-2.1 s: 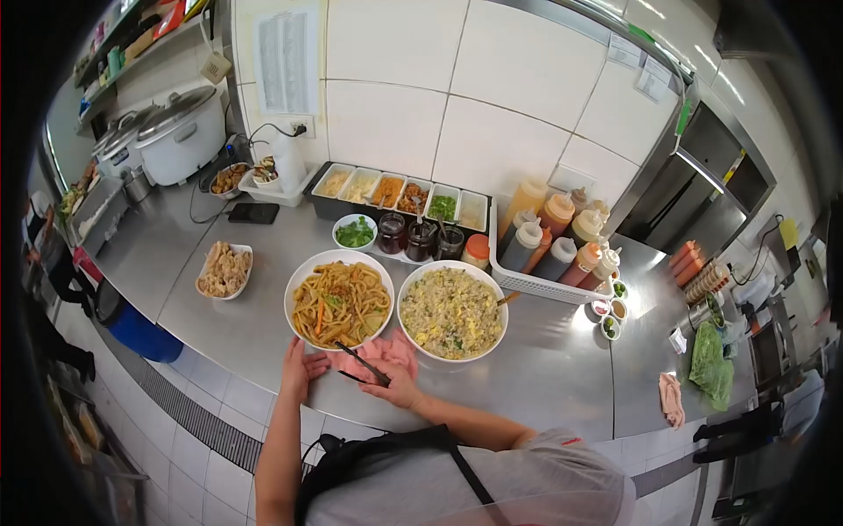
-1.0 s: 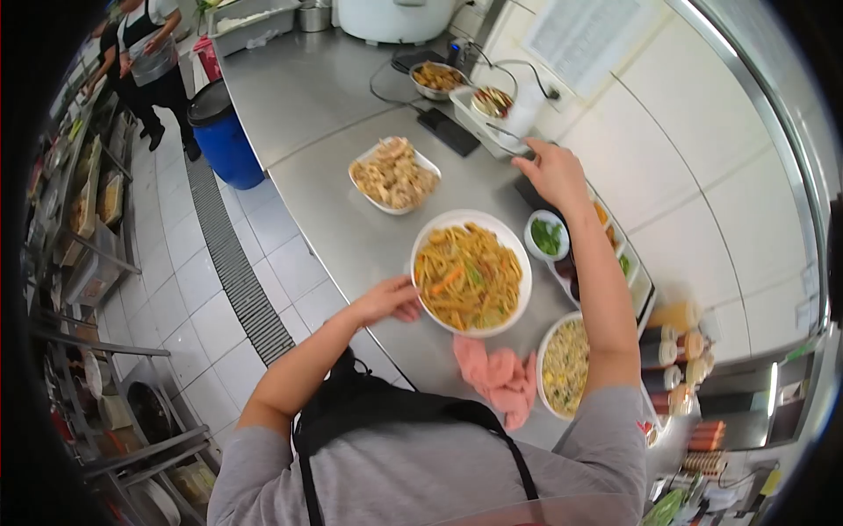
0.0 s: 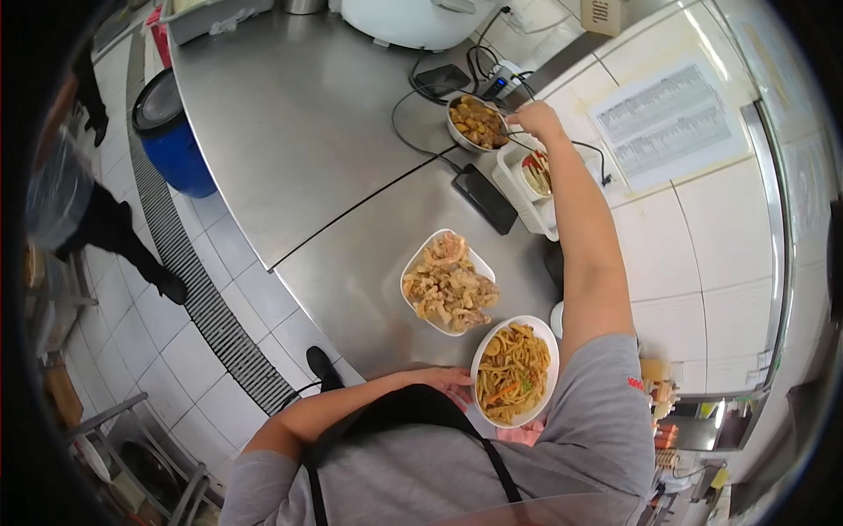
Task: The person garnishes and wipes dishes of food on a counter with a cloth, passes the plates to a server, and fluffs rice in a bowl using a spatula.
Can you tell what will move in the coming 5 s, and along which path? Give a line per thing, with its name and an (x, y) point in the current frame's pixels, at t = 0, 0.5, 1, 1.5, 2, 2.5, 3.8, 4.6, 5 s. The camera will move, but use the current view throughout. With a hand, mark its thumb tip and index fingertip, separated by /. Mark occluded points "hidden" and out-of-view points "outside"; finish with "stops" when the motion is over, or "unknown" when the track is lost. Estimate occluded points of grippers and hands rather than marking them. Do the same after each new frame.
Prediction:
metal tongs with black grips: (501, 126) (587, 303) (545, 386) (611, 268) (598, 267) (602, 277) stops
pink cloth: (520, 434) (520, 434) (520, 434) (520, 434) (520, 434) (520, 434) (520, 443) (497, 449) (508, 421)
brown fried garnish pieces: (482, 128) (558, 296) (525, 373) (530, 379) (530, 379) hidden hidden hidden hidden
left hand: (473, 378)/(481, 378) (474, 375)/(480, 380) (474, 376)/(481, 378) (470, 378)/(477, 375) (473, 379)/(479, 382) (466, 382)/(468, 372) (491, 452)/(494, 436) (499, 417)/(477, 396) (484, 399)/(472, 375)
right hand: (507, 124)/(519, 125) (599, 328)/(600, 316) (553, 408)/(564, 389) (627, 288)/(630, 275) (608, 278)/(615, 262) (596, 435)/(594, 437) (536, 475)/(533, 470) (513, 450)/(512, 438) (538, 420)/(536, 409)

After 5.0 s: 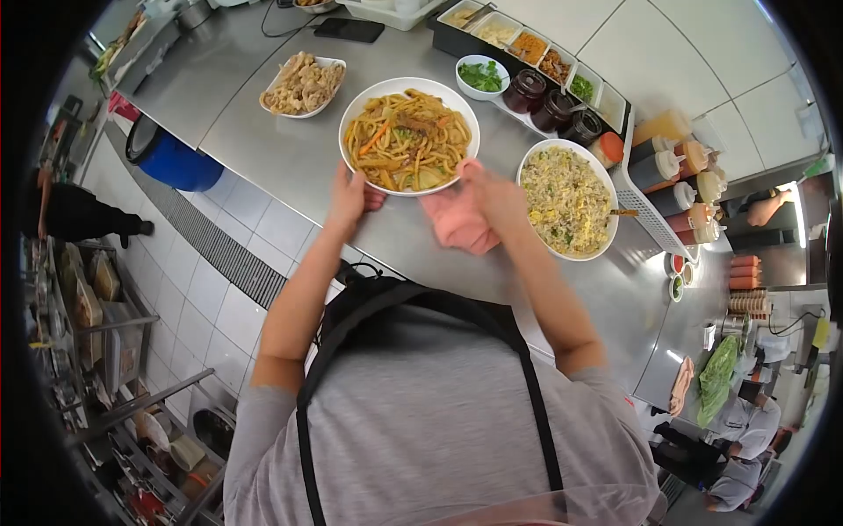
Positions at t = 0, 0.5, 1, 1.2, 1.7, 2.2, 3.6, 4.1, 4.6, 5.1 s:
round white bowl of stir-fried noodles: (410, 137) (421, 137) (405, 128) (397, 127) (398, 125) (388, 129) (383, 113) (383, 113) (383, 113) (391, 97)
pink cloth: (460, 218) (450, 218) (459, 212) (443, 199) (466, 188) (467, 171) (483, 156) (470, 162) (457, 164) (435, 154)
left hand: (364, 168)/(353, 152) (378, 173)/(371, 154) (370, 164)/(362, 159) (346, 154)/(347, 145) (324, 133)/(315, 129) (339, 161)/(333, 142) (287, 116)/(272, 128) (284, 114)/(270, 120) (293, 132)/(290, 127) (369, 132)/(360, 125)
right hand: (472, 190)/(464, 177) (418, 204)/(411, 192) (421, 194)/(416, 178) (387, 197)/(381, 180) (467, 156)/(455, 148) (439, 177)/(429, 167) (497, 131)/(491, 134) (488, 116)/(477, 120) (474, 120)/(475, 128) (424, 147)/(438, 128)

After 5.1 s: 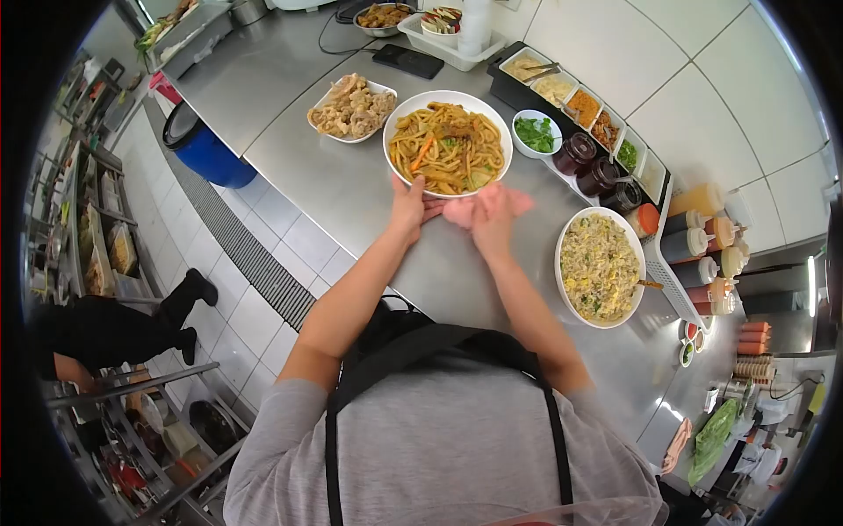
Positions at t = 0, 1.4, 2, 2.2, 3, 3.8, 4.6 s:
round white bowl of stir-fried noodles: (448, 145) (445, 157) (445, 157) (445, 157) (445, 144) (401, 257) (454, 163)
pink cloth: (482, 206) (429, 254) (431, 220) (430, 238) (410, 243) (491, 196) (324, 230)
left hand: (424, 178)/(414, 168) (388, 204)/(396, 213) (351, 196)/(365, 171) (353, 242)/(361, 234) (372, 218)/(374, 209) (429, 186)/(460, 191) (345, 204)/(341, 216)
right hand: (475, 202)/(490, 183) (513, 220)/(523, 211) (506, 234)/(509, 224) (492, 280)/(491, 268) (472, 178)/(479, 170) (481, 300)/(456, 275) (493, 197)/(495, 211)

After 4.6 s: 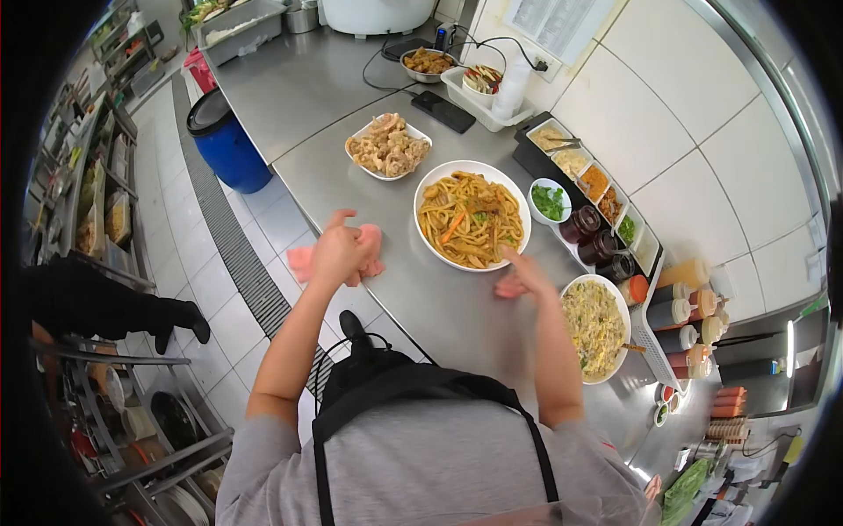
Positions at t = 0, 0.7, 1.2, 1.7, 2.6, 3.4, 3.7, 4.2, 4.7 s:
metal tongs with black grips: (562, 145) (557, 140) (525, 116) (427, 140) (404, 141) (409, 119) (407, 123) (404, 139) (416, 130)
pink cloth: (342, 256) (401, 276) (397, 270) (399, 270) (398, 269) (399, 269) (419, 283) stops
left hand: (370, 236)/(362, 246) (456, 294)/(443, 285) (452, 285)/(447, 269) (448, 282)/(441, 277) (446, 282)/(440, 275) (445, 285)/(443, 276) (411, 229)/(413, 205) (333, 219)/(319, 203) (377, 167)/(371, 159)
right hand: (503, 254)/(502, 267) (556, 154)/(566, 143) (523, 123)/(541, 113) (440, 140)/(446, 124) (413, 142)/(426, 122) (417, 120)/(421, 103) (413, 126)/(419, 109) (413, 144)/(415, 128) (425, 137)/(430, 117)

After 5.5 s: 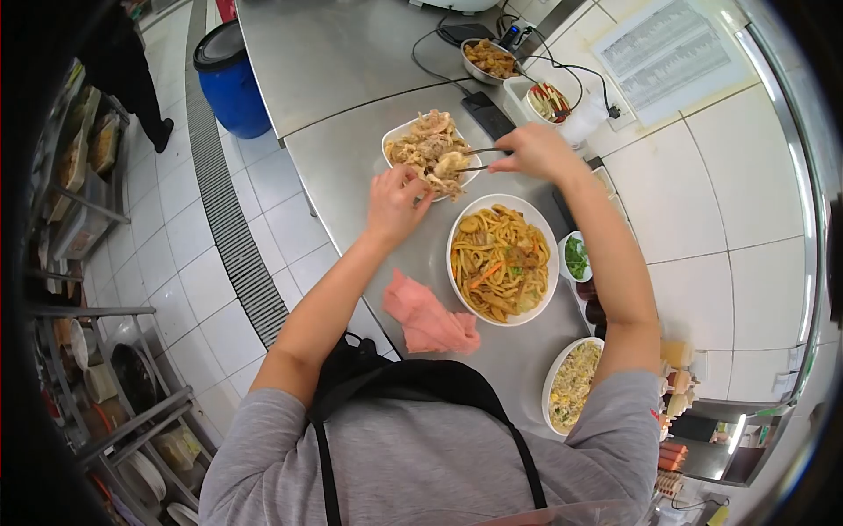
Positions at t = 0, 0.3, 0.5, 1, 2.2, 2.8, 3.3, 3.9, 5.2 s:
metal tongs with black grips: (482, 159) (487, 165) (474, 195) (467, 183) (632, 269) (490, 343) (620, 293) (576, 102) (576, 102)
pink cloth: (429, 318) (429, 318) (429, 318) (429, 318) (429, 318) (422, 309) (466, 341) (465, 349) (430, 153)
square white dish of fried pieces: (431, 155) (431, 158) (431, 158) (433, 156) (440, 163) (440, 163) (440, 163) (440, 163) (202, 269)
left hand: (428, 196)/(422, 191) (405, 188)/(396, 176) (398, 180)/(373, 159) (416, 192)/(390, 163) (214, 313)/(188, 294) (451, 339)/(458, 317) (493, 366)/(506, 349) (421, 217)/(399, 201) (182, 306)/(185, 281)
right hand: (496, 169)/(504, 147) (500, 182)/(513, 160) (490, 211)/(502, 192) (476, 198)/(490, 184) (622, 277)/(635, 268) (475, 357)/(482, 328) (607, 284)/(625, 276) (496, 374)/(496, 356) (410, 157)/(414, 154)

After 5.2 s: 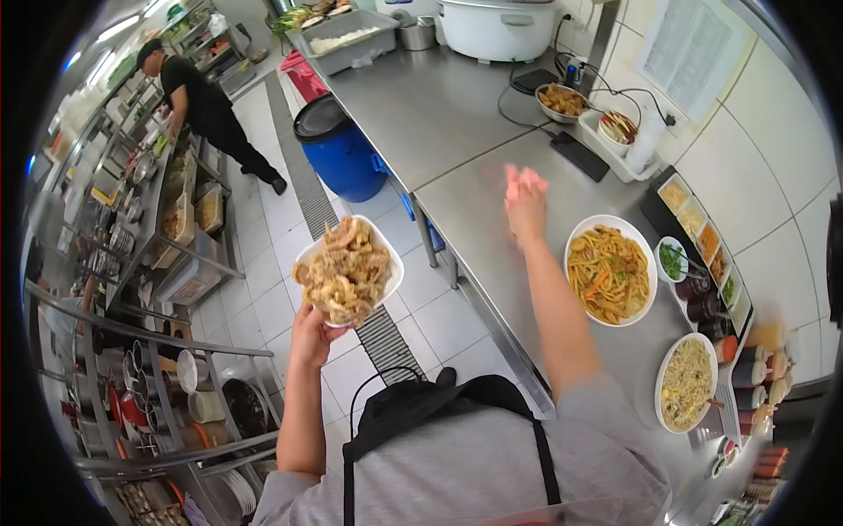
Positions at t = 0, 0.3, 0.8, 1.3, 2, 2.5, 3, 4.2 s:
pink cloth: (526, 188) (402, 326) (536, 357) (394, 222) (394, 222) (394, 222) (394, 222) (268, 201)
square white dish of fried pieces: (348, 271) (356, 279) (385, 282) (294, 283) (508, 524) (628, 514) (668, 508) (666, 517)
round white bowl of fried rice: (686, 383) (686, 383) (686, 383) (644, 339) (621, 460) (635, 517) (643, 510) (656, 521)
left hand: (325, 303)/(328, 287) (328, 316)/(330, 294) (325, 286)/(357, 266) (258, 267)/(310, 253) (399, 500)/(447, 469) (547, 525)/(576, 479) outside/(596, 481) (186, 138)/(203, 153)
right hand: (508, 185)/(510, 184) (401, 310)/(404, 313) (563, 372)/(583, 354) (644, 465)/(652, 449) outside unknown

